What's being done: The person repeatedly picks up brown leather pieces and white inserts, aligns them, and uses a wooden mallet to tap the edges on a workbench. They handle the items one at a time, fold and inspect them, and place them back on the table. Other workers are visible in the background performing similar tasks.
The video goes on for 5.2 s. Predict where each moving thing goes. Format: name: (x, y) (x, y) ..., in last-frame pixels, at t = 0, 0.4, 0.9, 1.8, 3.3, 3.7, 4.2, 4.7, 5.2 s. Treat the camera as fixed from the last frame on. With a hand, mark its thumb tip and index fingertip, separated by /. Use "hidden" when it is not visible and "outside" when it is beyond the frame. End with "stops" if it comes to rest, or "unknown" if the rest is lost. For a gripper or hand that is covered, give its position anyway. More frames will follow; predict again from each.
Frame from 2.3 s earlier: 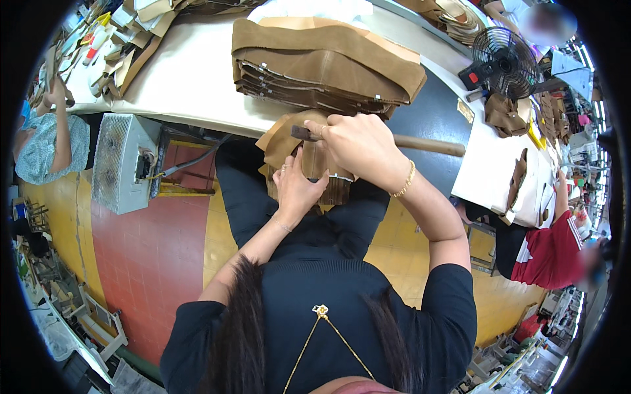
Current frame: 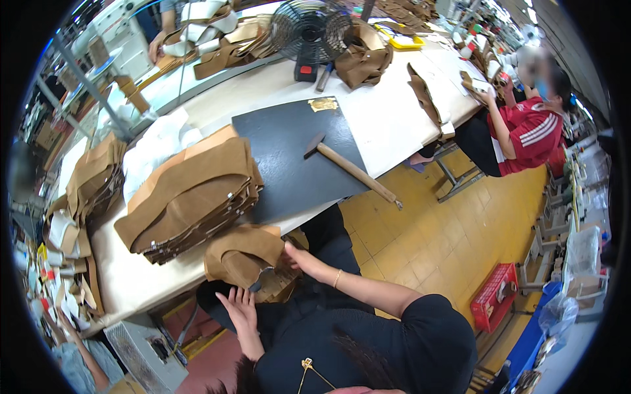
curved brown leather piece: (246, 258) (243, 252) (178, 227) (180, 184) stops
white-lined brown leather piece: (429, 101) (429, 101) (429, 101) (429, 101) (385, 119) (393, 111) (377, 135) (377, 134) (338, 139)
white-lined brown leather piece: (431, 98) (431, 98) (431, 98) (431, 98) (388, 113) (393, 107) (388, 103) (419, 48) (385, 96)
left hand: (216, 296)/(234, 285) (209, 289)/(212, 280) (112, 290)/(108, 280) (309, 211)/(322, 187) (463, 213)/(475, 197) (377, 142)/(369, 127) (367, 145)/(354, 138) (356, 134)/(347, 146) (334, 111)/(335, 122)
right hand: (285, 253)/(281, 255) (288, 222)/(281, 225) (261, 165)/(258, 169) (423, 124)/(430, 120) (370, 142)/(370, 130) (377, 130)/(378, 126) (395, 106)/(395, 106) (437, 38)/(437, 34) (345, 183)/(357, 134)

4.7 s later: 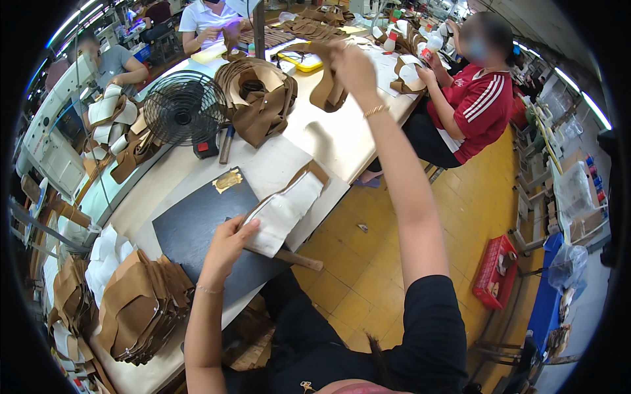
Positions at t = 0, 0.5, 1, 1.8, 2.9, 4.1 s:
wooden-handled hammer: (284, 255) (284, 255) (284, 255) (284, 255) (279, 151) (243, 259)
white-lined brown leather piece: (284, 210) (230, 246) (240, 329) (317, 329) (235, 261) (243, 266)
white-lined brown leather piece: (325, 74) (303, 144) stops
left hand: (260, 219)/(259, 231) (196, 240)/(211, 239) outside/(201, 366) outside/(174, 347) (217, 307)/(210, 299) (122, 258)/(115, 249)
right hand: (335, 57)/(335, 51) (264, 272)/(259, 221) (278, 253)/(268, 238) (410, 226)/(413, 213) (306, 157)/(310, 146) (258, 249)/(262, 251)

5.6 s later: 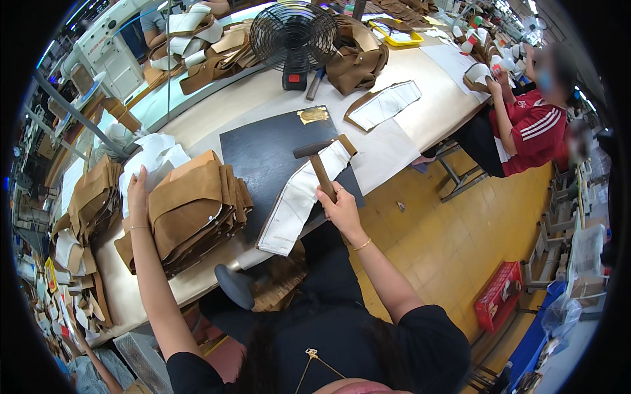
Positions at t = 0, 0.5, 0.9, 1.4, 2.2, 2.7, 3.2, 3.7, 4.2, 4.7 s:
wooden-handled hammer: (324, 182) (333, 184) (334, 179) (166, 144) (179, 155) (185, 150) (235, 107) (242, 84) (245, 177) (228, 221)
small white insert: hidden hidden hidden hidden hidden (153, 174) (152, 165) (134, 172) (122, 346) (138, 342)
small white insert: hidden hidden hidden hidden hidden hidden (200, 118) (213, 91) (249, 139) (247, 201)
left hand: (138, 168)/(140, 169) (132, 165)/(141, 159) (147, 158)/(154, 163) (143, 162)/(150, 163) (136, 174)/(140, 170) (133, 178)/(137, 174) (130, 177)/(135, 165) (116, 186)/(125, 170) (114, 352)/(116, 357) (131, 349)/(133, 352)
right hand: (317, 191)/(318, 191) (323, 190)/(324, 189) (317, 181)/(322, 182) (167, 158)/(169, 149) (173, 176)/(176, 171) (177, 173)/(175, 170) (211, 113)/(225, 111) (223, 77)/(240, 80) (250, 123)/(253, 107) (236, 186)/(240, 174)

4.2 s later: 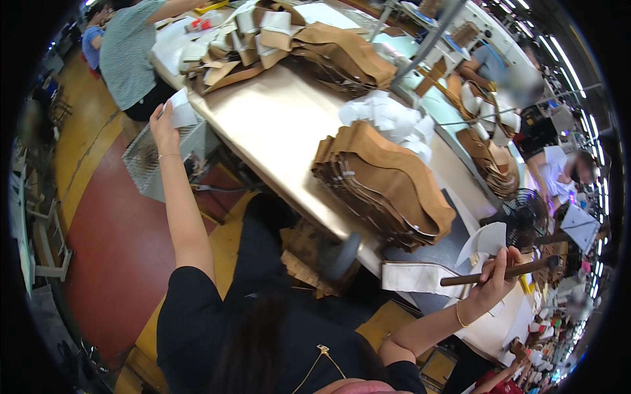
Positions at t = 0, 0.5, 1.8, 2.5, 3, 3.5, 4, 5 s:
wooden-handled hammer: (498, 274) (471, 273) (398, 246) (447, 310) (453, 327) (449, 312) (460, 307) (446, 312)
white-lined brown leather piece: (426, 279) (426, 279) (426, 279) (426, 279) (423, 282) (415, 277) (415, 283) (406, 275)
small white insert: (181, 109) (183, 125) (175, 130) stops
small white insert: (483, 242) (440, 253) (333, 204) (289, 96) (295, 98) stops
left hand: (174, 100)/(166, 102) (174, 117)/(170, 120) (322, 187)/(326, 182) (292, 103)/(292, 91) (454, 282)/(458, 275) (448, 275)/(450, 271) (449, 278)/(447, 275) (440, 273)/(441, 270)
right hand: (504, 250)/(511, 247) (466, 252)/(471, 251) (378, 242)/(388, 235) (439, 298)/(443, 296) (455, 320)/(461, 319) (456, 290)/(465, 284) (466, 287)/(475, 281) (450, 287)/(458, 279)

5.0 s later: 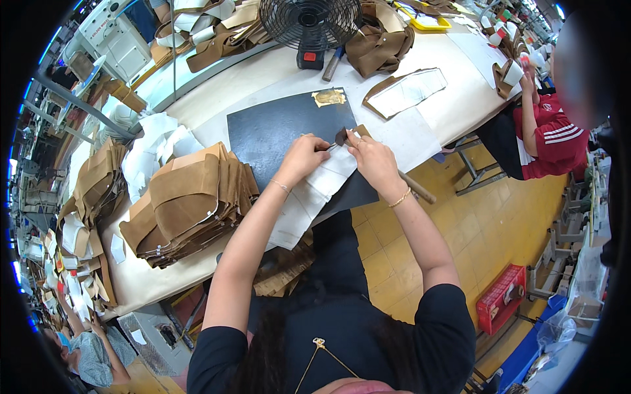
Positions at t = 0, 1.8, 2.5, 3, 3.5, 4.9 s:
wooden-handled hammer: (383, 165) (371, 178) (361, 179) (357, 186) (359, 200) (357, 182)
white-lined brown leather piece: (314, 192) (328, 193) (329, 185) (326, 191) (326, 198) (329, 194)
left hand: (328, 151)/(328, 146) (317, 182)/(313, 178) (318, 179)/(314, 181) (314, 187)/(310, 185) (313, 193)/(311, 194) (318, 186)/(312, 185)
right hand: (351, 147)/(348, 131) (335, 164)/(331, 144) (330, 169)/(324, 146) (326, 175)/(320, 152) (324, 181)/(316, 158) (338, 172)/(338, 154)

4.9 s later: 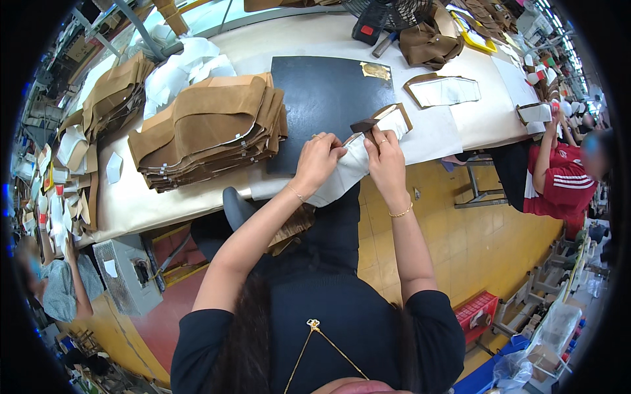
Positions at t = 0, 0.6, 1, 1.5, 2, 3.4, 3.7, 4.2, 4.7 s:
wooden-handled hammer: (384, 153) (393, 143) (383, 138) (378, 156) (378, 161) (366, 148) (381, 153) (370, 160) (372, 170)
white-lined brown leather piece: (353, 158) (353, 135) (353, 135) (350, 133) (353, 133) (356, 129) (354, 131) (360, 125) (354, 126)
left hand: (344, 147)/(337, 146) (340, 127)/(337, 124) (340, 128)/(336, 131) (333, 137)/(333, 131) (328, 146)/(324, 140) (321, 147)/(321, 144) (321, 152)/(318, 147) (319, 156)/(318, 149) (316, 162)/(314, 161)
right hand: (369, 138)/(372, 122) (362, 117)/(362, 100) (355, 112)/(356, 95) (351, 127)/(352, 108) (349, 137)/(347, 118) (346, 134)/(345, 112) (351, 130)/(351, 112) (341, 144)/(337, 122) (341, 154)/(334, 136)

